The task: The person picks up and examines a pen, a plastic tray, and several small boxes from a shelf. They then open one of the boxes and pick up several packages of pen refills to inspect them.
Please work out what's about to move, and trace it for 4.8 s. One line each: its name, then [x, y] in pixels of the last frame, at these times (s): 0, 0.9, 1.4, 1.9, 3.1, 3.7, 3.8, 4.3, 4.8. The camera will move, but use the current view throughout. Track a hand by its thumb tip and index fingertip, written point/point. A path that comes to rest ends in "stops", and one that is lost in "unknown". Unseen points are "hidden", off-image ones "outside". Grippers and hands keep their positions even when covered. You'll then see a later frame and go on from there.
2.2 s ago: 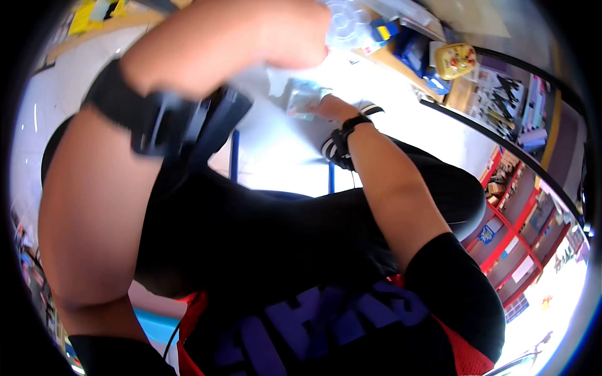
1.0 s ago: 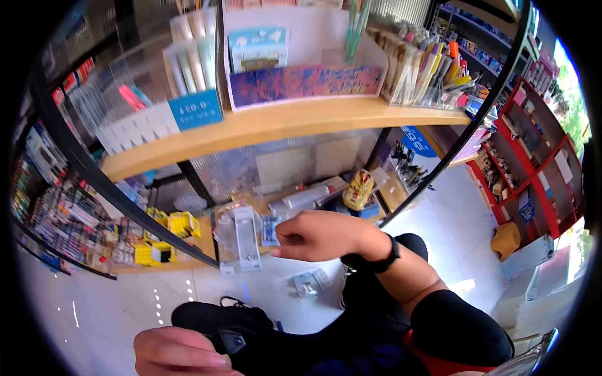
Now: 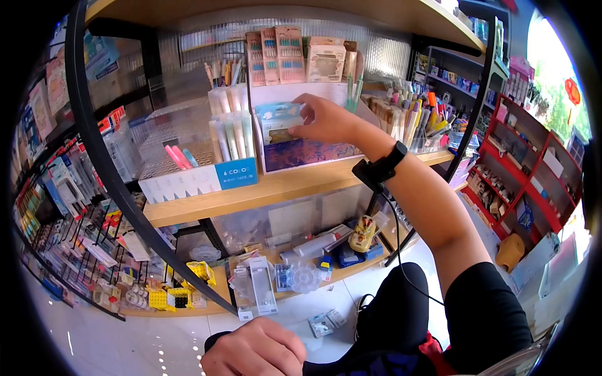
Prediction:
blue window box with cloud pattern: [280, 123] [268, 233] [253, 236] [258, 232] [302, 238] [311, 308] [316, 310] [318, 318] [317, 321]
pale green window box: hidden [255, 133] [276, 122] [312, 85] [309, 259] [314, 308] [318, 314] [319, 324] [318, 328]
left hand: outside [278, 253]/[272, 224] [256, 248]/[256, 229] [263, 243]/[262, 229] [306, 258]/[301, 248] [324, 304]/[313, 302] [323, 309]/[311, 308] [325, 322]/[313, 322] [323, 327]/[306, 325]
right hand: [293, 127]/[297, 101] [290, 215]/[284, 182] [287, 127]/[301, 118] [330, 86]/[337, 78] [318, 251]/[316, 241] [357, 247]/[357, 232] [362, 246]/[362, 241] [376, 243]/[374, 247] [369, 245]/[367, 246]

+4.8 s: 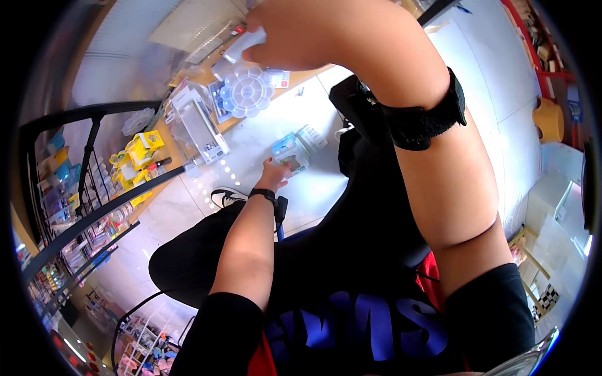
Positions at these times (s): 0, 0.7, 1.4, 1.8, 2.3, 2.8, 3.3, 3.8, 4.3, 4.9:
pale green window box: [291, 156] hidden hidden hidden [289, 173] stops
left hand: [291, 162]/[273, 156] [196, 53]/[233, 51] [287, 106]/[290, 32] [317, 108]/[311, 35] [268, 106]/[287, 100] [273, 65]/[262, 61] [258, 88]/[248, 108] [308, 240]/[278, 87] [259, 237]/[281, 98] [254, 218]/[284, 133]
right hand: [283, 48]/[291, 43] [248, 119]/[248, 99] [316, 39]/[303, 27] [319, 45]/[309, 30] [295, 65]/[284, 47] [211, 126]/[200, 111] [278, 127]/[265, 103] [287, 160]/[289, 122] [267, 197]/[270, 158] [272, 198]/[276, 164]

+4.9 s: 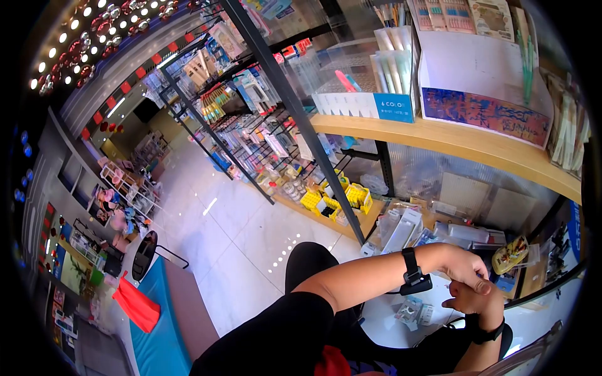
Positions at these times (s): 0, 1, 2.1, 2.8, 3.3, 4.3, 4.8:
left hand: [487, 291]/[479, 288] [493, 281]/[480, 279] [474, 278]/[479, 277] [453, 285]/[453, 274] [460, 255]/[459, 254] [449, 284]/[452, 258] [467, 283]/[468, 251]
right hand: [444, 305]/[457, 296] [441, 298]/[461, 292] [440, 308]/[466, 297] [425, 312]/[451, 300] [431, 286]/[440, 279] [445, 244]/[434, 216] [478, 260]/[464, 225]

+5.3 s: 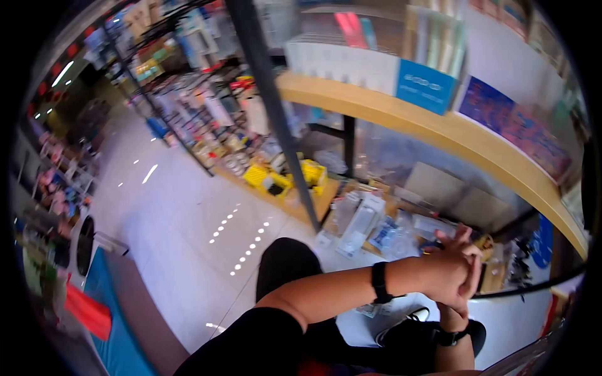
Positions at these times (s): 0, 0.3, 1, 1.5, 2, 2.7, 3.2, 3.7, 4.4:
left hand: [460, 311]/[465, 275] [457, 305]/[471, 279] [474, 306]/[464, 276] [471, 276]/[475, 265] [478, 247]/[484, 239] [472, 226]/[476, 220] [467, 223]/[465, 218] [488, 226]/[481, 220] [451, 178]/[443, 193]
right hand: [479, 266]/[459, 225] [478, 262]/[461, 232] [483, 257]/[455, 234] [491, 251]/[452, 230] [485, 246]/[460, 233] [472, 231]/[454, 215] [465, 229]/[456, 223] [504, 238]/[503, 230] unknown

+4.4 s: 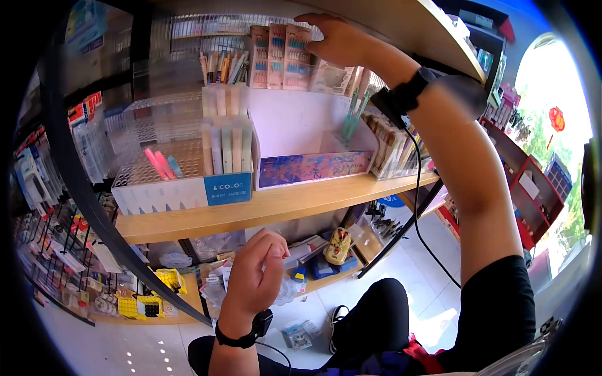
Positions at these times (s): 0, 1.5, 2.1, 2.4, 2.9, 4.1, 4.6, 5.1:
pink pen refill pack: [276, 56] [284, 27] [281, 116] [292, 221] [266, 219] [285, 270] hidden hidden
pink pen refill pack: [297, 58] [300, 41] [304, 140] [315, 236] [331, 226] [290, 268] [282, 256] [267, 258]
stack of pink and teal pen refill packs: hidden hidden [274, 110] [274, 110] [274, 110] [274, 110] [274, 110] [272, 55]
left hand: [279, 246]/[280, 255] [288, 247]/[285, 250] [279, 242]/[275, 211] [258, 258]/[269, 219] [263, 243]/[259, 224] [265, 265]/[290, 227] [269, 256]/[282, 231] [250, 260]/[263, 234]
right hand: [310, 41]/[299, 16] [303, 16]/[299, 1] [330, 101]/[318, 79] [312, 208]/[303, 186] [323, 203]/[301, 167] [273, 251]/[250, 230] [298, 28]/[291, 17] [299, 35]/[296, 23]

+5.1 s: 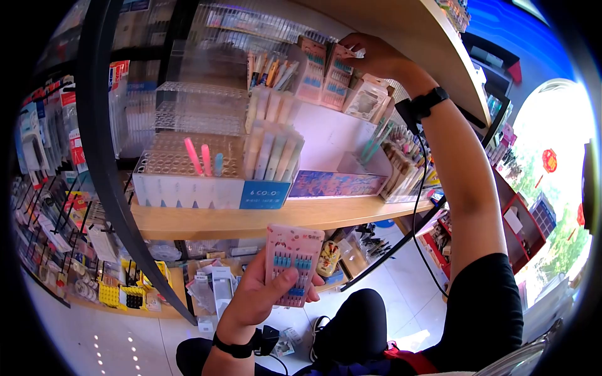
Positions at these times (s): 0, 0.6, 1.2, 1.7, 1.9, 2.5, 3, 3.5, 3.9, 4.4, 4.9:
pink pen refill pack: [293, 265] [289, 270] [293, 273] [297, 266] [305, 267] [324, 277] [310, 289] [312, 291] [311, 291] stops
stack of pink and teal pen refill packs: [338, 77] [346, 79] [364, 61] [394, 86] [418, 135] [341, 287] [324, 291] [331, 287] [341, 282] [332, 288] [331, 288]
left hand: [293, 267]/[300, 243] [290, 272]/[298, 248] [296, 275]/[304, 250] [299, 266]/[305, 245] [308, 259]/[316, 249] [316, 275]/[341, 268] [333, 308]/[333, 289] [320, 291]/[329, 285] [316, 287]/[325, 283] [317, 290]/[326, 283] [323, 295]/[327, 282]
right hand: [344, 57]/[342, 44] [356, 54]/[351, 45] [373, 41]/[373, 34] [408, 63]/[411, 52] [451, 106]/[454, 89] [356, 265]/[347, 257] [337, 289]/[331, 272] [336, 292]/[325, 285] [347, 285]/[336, 277] [336, 295]/[327, 285] [335, 293]/[327, 280]

